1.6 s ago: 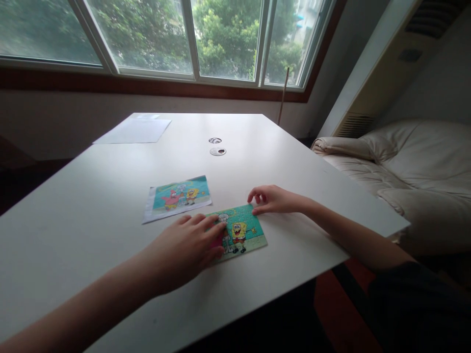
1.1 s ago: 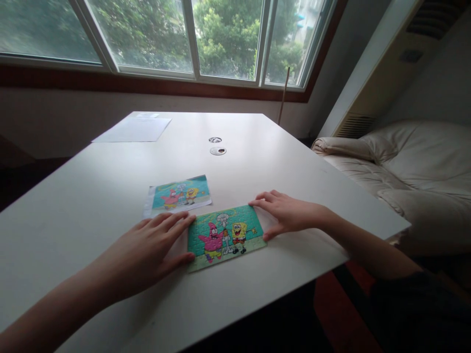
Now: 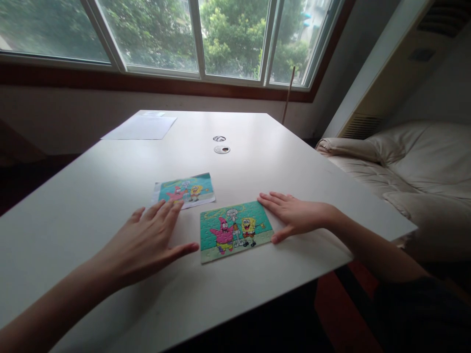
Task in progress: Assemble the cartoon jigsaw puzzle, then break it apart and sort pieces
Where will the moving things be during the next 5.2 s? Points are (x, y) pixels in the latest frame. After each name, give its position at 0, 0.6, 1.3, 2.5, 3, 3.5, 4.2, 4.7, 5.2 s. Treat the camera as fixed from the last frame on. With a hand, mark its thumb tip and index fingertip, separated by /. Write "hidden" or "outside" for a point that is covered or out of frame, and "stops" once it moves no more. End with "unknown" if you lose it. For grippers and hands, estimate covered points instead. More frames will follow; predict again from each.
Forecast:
green cartoon jigsaw puzzle: (232, 230) (235, 229) (235, 229) (235, 229) (235, 229) (235, 229) (227, 231) (256, 217) (318, 193)
cartoon reference picture sheet: (184, 191) (214, 185) (221, 187) stops
left hand: (193, 243)/(184, 204) (201, 228)/(204, 202) (195, 225)/(201, 205) (195, 226)/(201, 205) (196, 228)/(202, 205) (196, 243)/(202, 205) (195, 240)/(201, 206) (195, 233)/(199, 206) unknown

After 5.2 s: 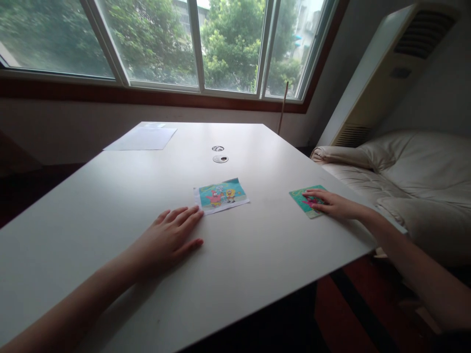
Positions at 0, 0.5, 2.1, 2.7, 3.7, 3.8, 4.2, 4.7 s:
green cartoon jigsaw puzzle: (313, 200) (321, 196) (324, 193) stops
cartoon reference picture sheet: (222, 196) (222, 196) hidden (299, 170) stops

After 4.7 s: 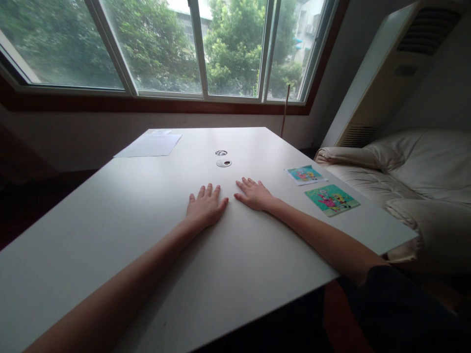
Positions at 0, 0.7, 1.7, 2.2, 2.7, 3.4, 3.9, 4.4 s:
cartoon reference picture sheet: (305, 175) (305, 175) (305, 175) (305, 175) (282, 173) (207, 189) (167, 181) (164, 181)

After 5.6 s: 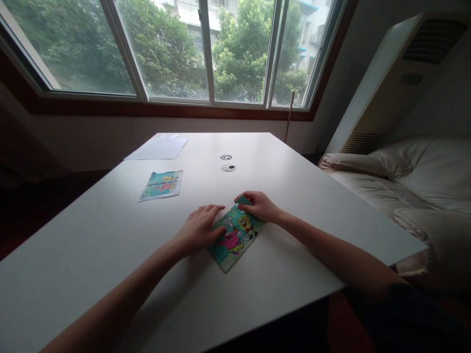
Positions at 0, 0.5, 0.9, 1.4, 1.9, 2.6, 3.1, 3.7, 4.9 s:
green cartoon jigsaw puzzle: (233, 234) (219, 247) (219, 252) (219, 254) (218, 256) (220, 249) stops
left hand: (226, 225)/(226, 209) (225, 222)/(226, 216) (228, 221)/(229, 218) (229, 216)/(229, 211) (223, 211)/(225, 211) (225, 225)/(220, 216) (224, 225)/(215, 217) (225, 225)/(225, 219) (218, 221)/(223, 221)
right hand: (239, 207)/(236, 203) (231, 210)/(226, 207) (237, 204)/(235, 200) (232, 212)/(230, 207) (234, 207)/(231, 204) (235, 217)/(233, 213) (239, 235)/(236, 214) (238, 230)/(234, 216) (248, 205)/(246, 203)

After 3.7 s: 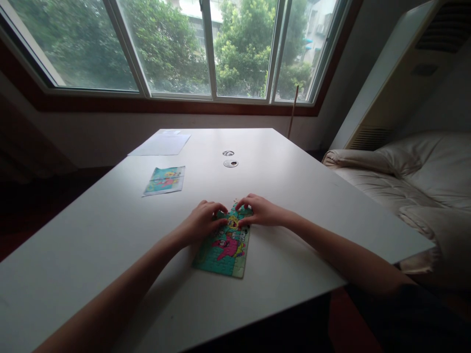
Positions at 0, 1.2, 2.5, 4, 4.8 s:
green cartoon jigsaw puzzle: (224, 243) (223, 245) (212, 255) stops
left hand: (226, 220)/(227, 214) (220, 216)/(225, 216) (226, 207)/(226, 206) (223, 205)/(225, 207) (214, 230)/(207, 227)
right hand: (240, 225)/(236, 211) (250, 201)/(248, 198) (233, 209)/(232, 205) (236, 200)/(236, 197) (230, 242)/(227, 220)

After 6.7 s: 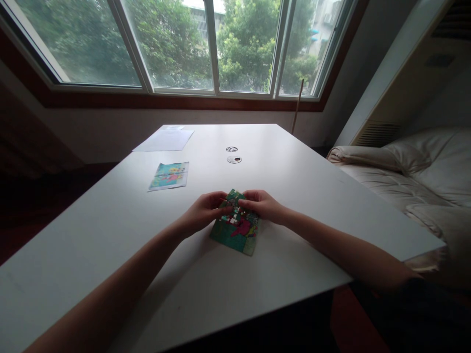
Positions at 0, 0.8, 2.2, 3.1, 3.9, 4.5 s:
left hand: (234, 210)/(236, 204) (231, 198)/(231, 195) (232, 195)/(234, 195) (231, 196)/(229, 193) (231, 198)/(233, 193) (241, 204)/(240, 202)
right hand: (239, 203)/(239, 205) (239, 198)/(240, 200) (239, 198)/(241, 203) (239, 203)/(236, 201) (242, 196)/(241, 200) (237, 198)/(236, 195)

